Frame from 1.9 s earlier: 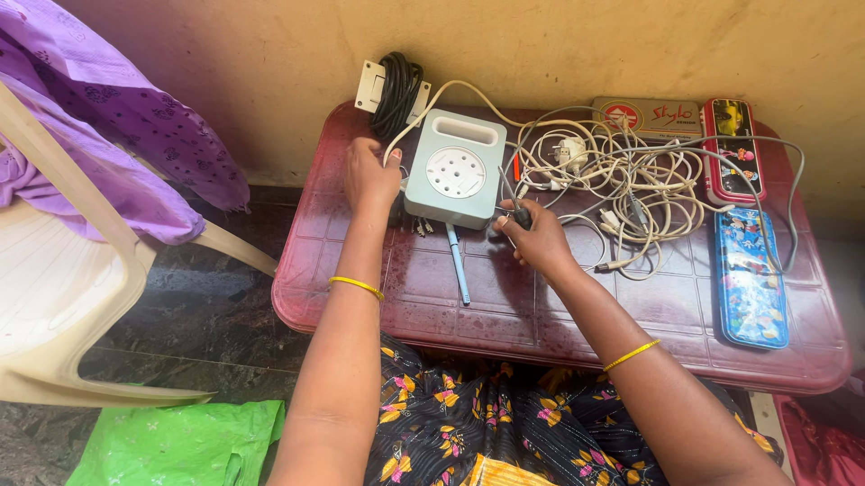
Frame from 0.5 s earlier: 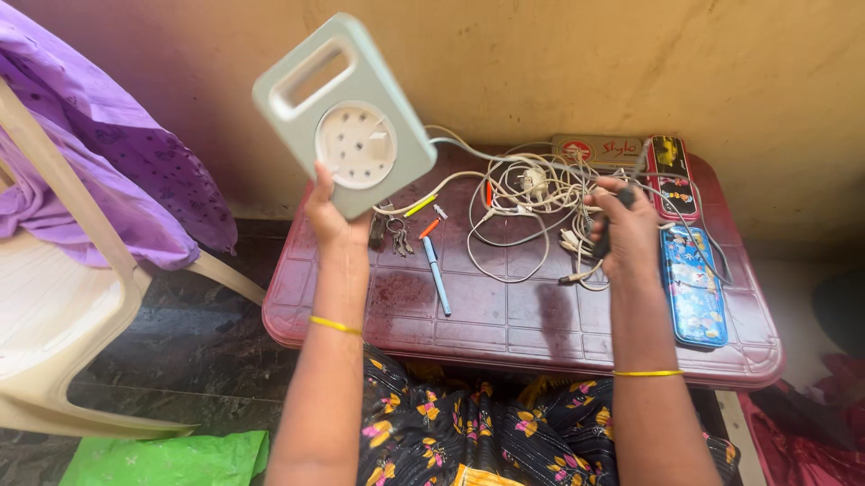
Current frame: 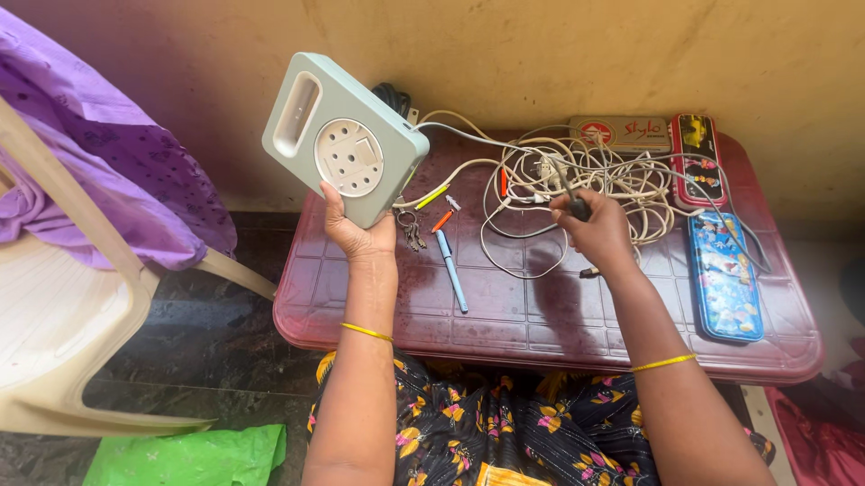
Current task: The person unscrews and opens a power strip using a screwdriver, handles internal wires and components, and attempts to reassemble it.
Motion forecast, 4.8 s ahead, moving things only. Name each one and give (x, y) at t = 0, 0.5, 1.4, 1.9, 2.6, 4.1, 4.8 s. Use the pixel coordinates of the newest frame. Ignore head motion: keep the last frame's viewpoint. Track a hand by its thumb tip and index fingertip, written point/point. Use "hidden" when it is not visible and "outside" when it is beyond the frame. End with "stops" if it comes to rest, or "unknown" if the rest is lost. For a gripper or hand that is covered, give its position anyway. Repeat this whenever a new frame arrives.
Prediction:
pale green extension reel power strip: (345, 140) (338, 137) (335, 141) (338, 139) (422, 187) (343, 119) (358, 134)
black-handled screwdriver: (574, 203) (596, 193) (521, 267) (519, 231) (551, 196) (569, 226) (615, 202)
grey power cord with plug: (561, 219) (567, 219) (535, 238) (536, 232) (551, 225) (549, 237) (591, 207)
left hand: (321, 184)/(337, 155) (316, 182)/(333, 152) (316, 184)/(329, 156) (316, 185)/(333, 157) (365, 202)/(400, 177) (315, 181)/(337, 143) (335, 173)/(350, 153)
right hand: (555, 215)/(556, 208) (571, 203)/(572, 193) (528, 281)/(539, 264) (504, 245)/(501, 230) (536, 204)/(531, 184) (551, 245)/(546, 247) (593, 219)/(593, 207)

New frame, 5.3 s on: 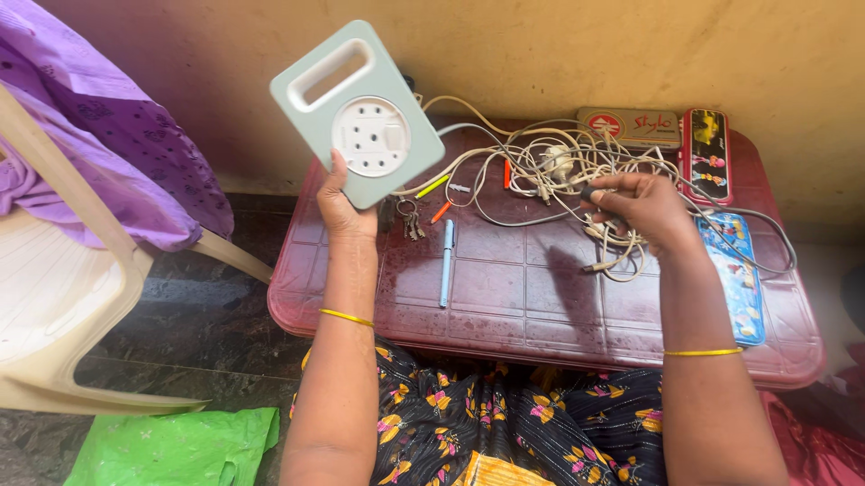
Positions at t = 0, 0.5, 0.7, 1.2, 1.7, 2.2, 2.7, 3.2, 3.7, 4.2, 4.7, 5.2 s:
pale green extension reel power strip: (358, 116) (433, 136) (445, 138) (463, 142) (482, 153) (407, 130) (430, 136) (475, 155) (469, 153) (426, 133) (444, 139) (468, 137)
black-handled screwdriver: (591, 193) (517, 198) (486, 220) (479, 212) (531, 187) (524, 188) (510, 196) (517, 189) (523, 179) (505, 199) (495, 213) (504, 205)
grey power cord with plug: (581, 208) (677, 187) stops
left hand: (336, 153)/(344, 134) (396, 156)/(397, 141) (407, 157)/(411, 143) (425, 161)/(428, 145) (443, 171)/(444, 158) (366, 155)/(376, 140) (389, 154)/(392, 137) (434, 167)/(434, 151) (430, 164)/(428, 150) (379, 154)/(390, 136) (394, 157)/(404, 139) (434, 161)/(431, 148)
right hand: (598, 193)/(592, 180) (516, 214)/(519, 181) (494, 231)/(490, 205) (490, 235)/(481, 212) (531, 197)/(539, 172) (533, 208)/(533, 177) (527, 213)/(515, 196) (525, 211)/(513, 192) (532, 204)/(526, 178) (519, 221)/(513, 194) (511, 237)/(499, 212) (508, 220)/(509, 194)

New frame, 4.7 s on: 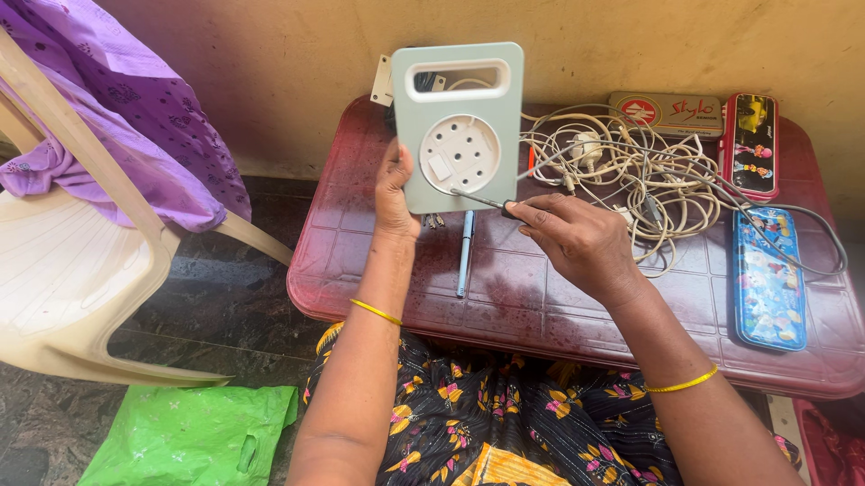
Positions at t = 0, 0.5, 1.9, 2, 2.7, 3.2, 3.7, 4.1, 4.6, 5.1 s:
pale green extension reel power strip: (458, 130) (483, 128) (485, 142) (478, 140) (488, 135) (487, 129) (445, 124) (495, 145) (536, 128) (489, 120)
black-handled screwdriver: (507, 208) (516, 199) (535, 180) (529, 183) (508, 203) (506, 199) (521, 185) (558, 185) (603, 180) (557, 193)
left hand: (406, 147)/(418, 129) (447, 152)/(445, 138) (442, 159)/(446, 147) (437, 157)/(442, 145) (469, 162)/(453, 141) (471, 162)/(454, 141) (407, 150)/(411, 135) (442, 163)/(447, 139) (469, 193)/(479, 149) (437, 168)/(455, 150)
right hand: (522, 232)/(511, 207) (520, 215)/(522, 188) (535, 204)/(535, 173) (532, 207)/(533, 176) (511, 225)/(508, 195) (508, 218)/(511, 189) (526, 196)/(540, 167) (531, 190)/(545, 170) (577, 175)/(584, 169) (535, 198)/(552, 173)

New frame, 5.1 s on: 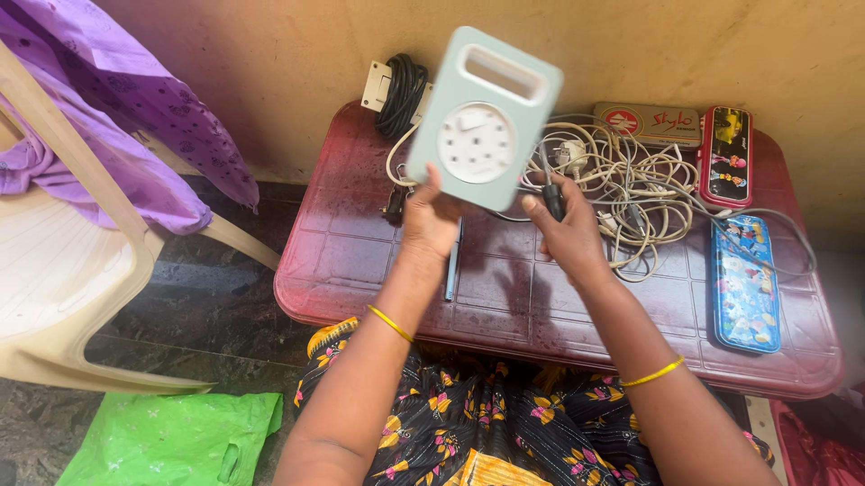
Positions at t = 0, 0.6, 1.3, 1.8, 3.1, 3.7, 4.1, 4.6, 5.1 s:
pale green extension reel power strip: (484, 120) (459, 121) (478, 154) (502, 149) (437, 119) (468, 134) (492, 140) (479, 140) (469, 145)
black-handled screwdriver: (551, 193) (534, 186) (527, 203) (507, 200) (581, 162) (485, 210) (495, 203) (554, 164) (519, 202)
left hand: (432, 167)/(450, 150) (390, 150)/(413, 131) (404, 148)/(422, 129) (423, 160)/(446, 141) (360, 153)/(389, 127) (388, 159)/(420, 137) (421, 165)/(440, 143) (406, 158)/(430, 141) (389, 148)/(414, 131)
right hand: (529, 199)/(546, 174) (542, 203)/(539, 172) (546, 213)/(525, 198) (510, 219)/(509, 186) (564, 178)/(582, 145) (496, 231)/(486, 198) (504, 229)/(489, 196) (552, 187)/(563, 155) (538, 218)/(527, 194)

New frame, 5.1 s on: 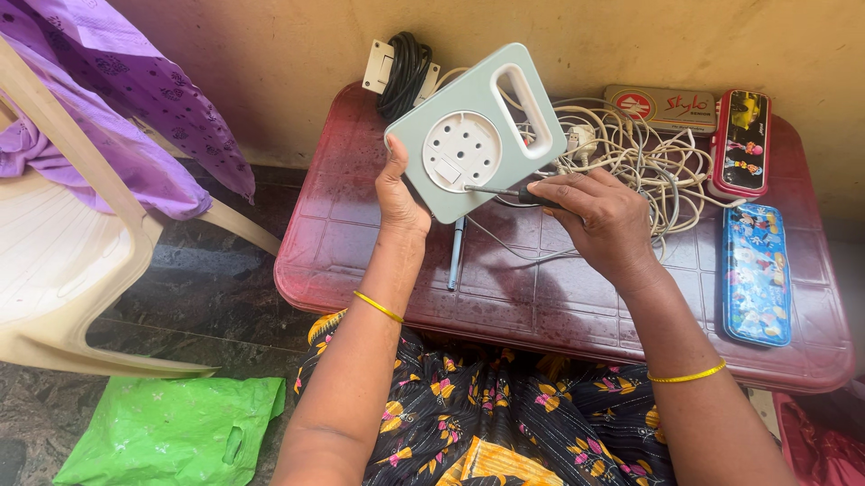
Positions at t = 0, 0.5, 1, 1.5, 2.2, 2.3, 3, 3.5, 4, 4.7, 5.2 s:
pale green extension reel power strip: (474, 135) (503, 135) (471, 115) (484, 122) (499, 124) (500, 122) (455, 117) (431, 102) (353, 92) (336, 90) (312, 94)
black-handled screwdriver: (524, 194) (515, 191) (566, 156) (539, 174) (502, 200) (503, 197) (542, 171) (645, 140) (613, 175) (791, 116) (751, 143)
grey power cord with plug: (568, 254) (568, 254) (568, 254) (568, 254) (568, 254) (568, 254) (568, 254) (591, 212) (583, 195) (618, 171) (619, 184)
left hand: (392, 137)/(418, 120) (423, 150)/(450, 133) (395, 147)/(427, 120) (407, 148)/(435, 124) (418, 150)/(444, 128) (423, 152)/(444, 130) (377, 138)/(403, 115) (347, 137)/(379, 108) (278, 149)/(311, 110) (262, 145)/(291, 106) (249, 158)/(276, 118)
right hand: (544, 212)/(533, 186) (520, 210)/(525, 184) (565, 184)/(572, 155) (541, 197)/(548, 166) (510, 220)/(508, 192) (510, 218)/(510, 191) (551, 194)/(561, 160) (617, 160)/(633, 145) (595, 201)/(604, 195) (724, 122)/(743, 116) (714, 145)/(723, 142)

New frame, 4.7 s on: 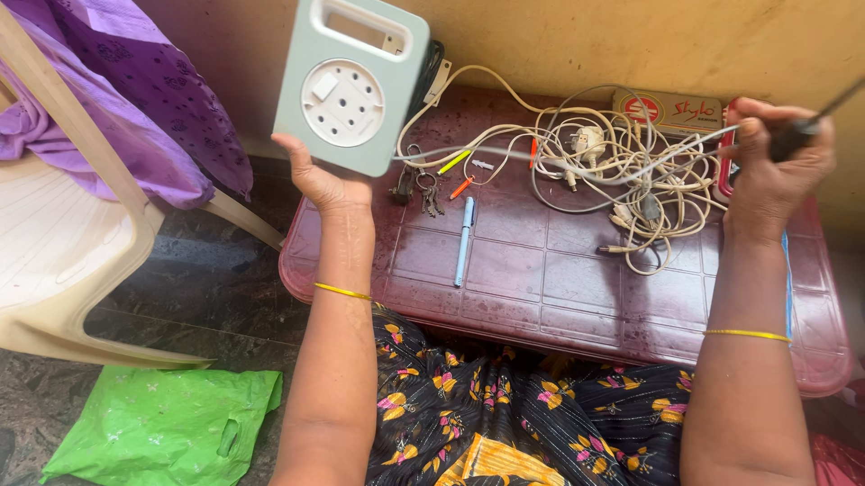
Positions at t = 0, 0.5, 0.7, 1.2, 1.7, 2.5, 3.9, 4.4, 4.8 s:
pale green extension reel power strip: (350, 84) (326, 86) (338, 86) (361, 87) (361, 87) (330, 81) (493, 122) (515, 135) (510, 138)
black-handled screwdriver: (804, 128) (761, 154) (729, 163) (664, 168) (725, 143) (799, 168) (508, 188) (530, 177) (526, 172)
grey power cord with plug: (629, 175) (628, 189) (620, 193) (607, 201) (608, 169) (613, 201) (674, 110) stops
left hand: (274, 135)/(304, 98) (261, 148)/(289, 109) (267, 144)/(295, 111) (287, 138)/(315, 105) (289, 136)/(319, 103) (266, 144)/(294, 106) (410, 135)/(429, 111) (449, 143)/(457, 124) (448, 139)/(452, 124)
right hand: (737, 131)/(755, 126) (724, 154)/(733, 152) (692, 170)/(702, 163) (644, 177)/(666, 176) (703, 147)/(703, 146) (782, 184)/(797, 169) (513, 213)/(508, 185) (535, 202)/(520, 171) (532, 199)/(526, 167)

